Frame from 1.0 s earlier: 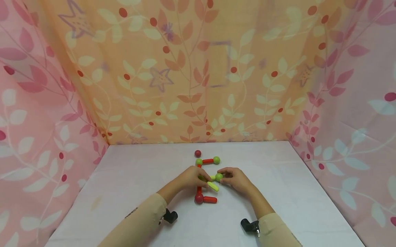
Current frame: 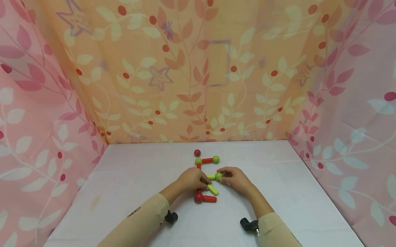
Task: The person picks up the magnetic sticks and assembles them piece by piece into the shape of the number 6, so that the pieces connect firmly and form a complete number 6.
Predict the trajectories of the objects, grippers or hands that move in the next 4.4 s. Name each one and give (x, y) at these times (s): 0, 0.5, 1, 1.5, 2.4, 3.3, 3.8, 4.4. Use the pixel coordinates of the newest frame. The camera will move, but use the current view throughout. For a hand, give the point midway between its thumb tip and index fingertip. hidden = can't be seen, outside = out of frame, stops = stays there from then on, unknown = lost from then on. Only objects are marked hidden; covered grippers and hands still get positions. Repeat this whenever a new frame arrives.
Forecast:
yellow-green magnetic stick: (213, 189) (212, 189) (212, 190) (212, 190) (212, 190) (212, 190) (216, 187) (224, 186)
left hand: (209, 189) (209, 184) (207, 176) stops
right hand: (218, 177) (218, 177) (218, 177) (218, 176) (213, 181) (209, 192) (214, 190) (222, 188)

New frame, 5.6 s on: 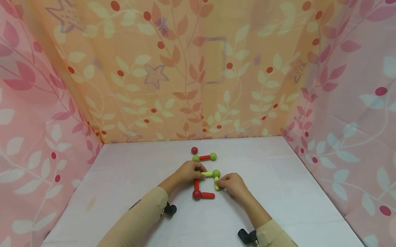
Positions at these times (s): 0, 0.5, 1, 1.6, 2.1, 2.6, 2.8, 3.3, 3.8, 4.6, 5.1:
left hand: (205, 176) (205, 175) (202, 177) (205, 195) (206, 198) stops
right hand: (217, 185) (217, 185) (217, 185) (217, 185) (217, 185) (218, 188) (218, 180) (201, 150) (193, 141) (193, 151) (193, 146)

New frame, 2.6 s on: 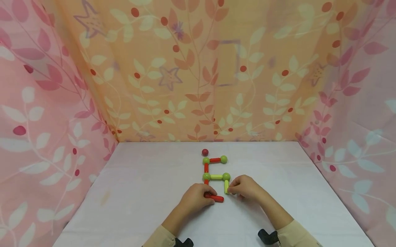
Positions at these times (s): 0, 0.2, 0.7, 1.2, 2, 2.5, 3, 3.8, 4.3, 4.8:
dark red magnetic ball: (205, 152) (205, 152) (205, 152) (205, 152) (204, 152) (205, 148) (209, 150) (221, 170) (226, 186) (227, 196)
right hand: (228, 191) (228, 183) (212, 152) (204, 143) (204, 152) (204, 148) (208, 151) (221, 171) (225, 187) (227, 198)

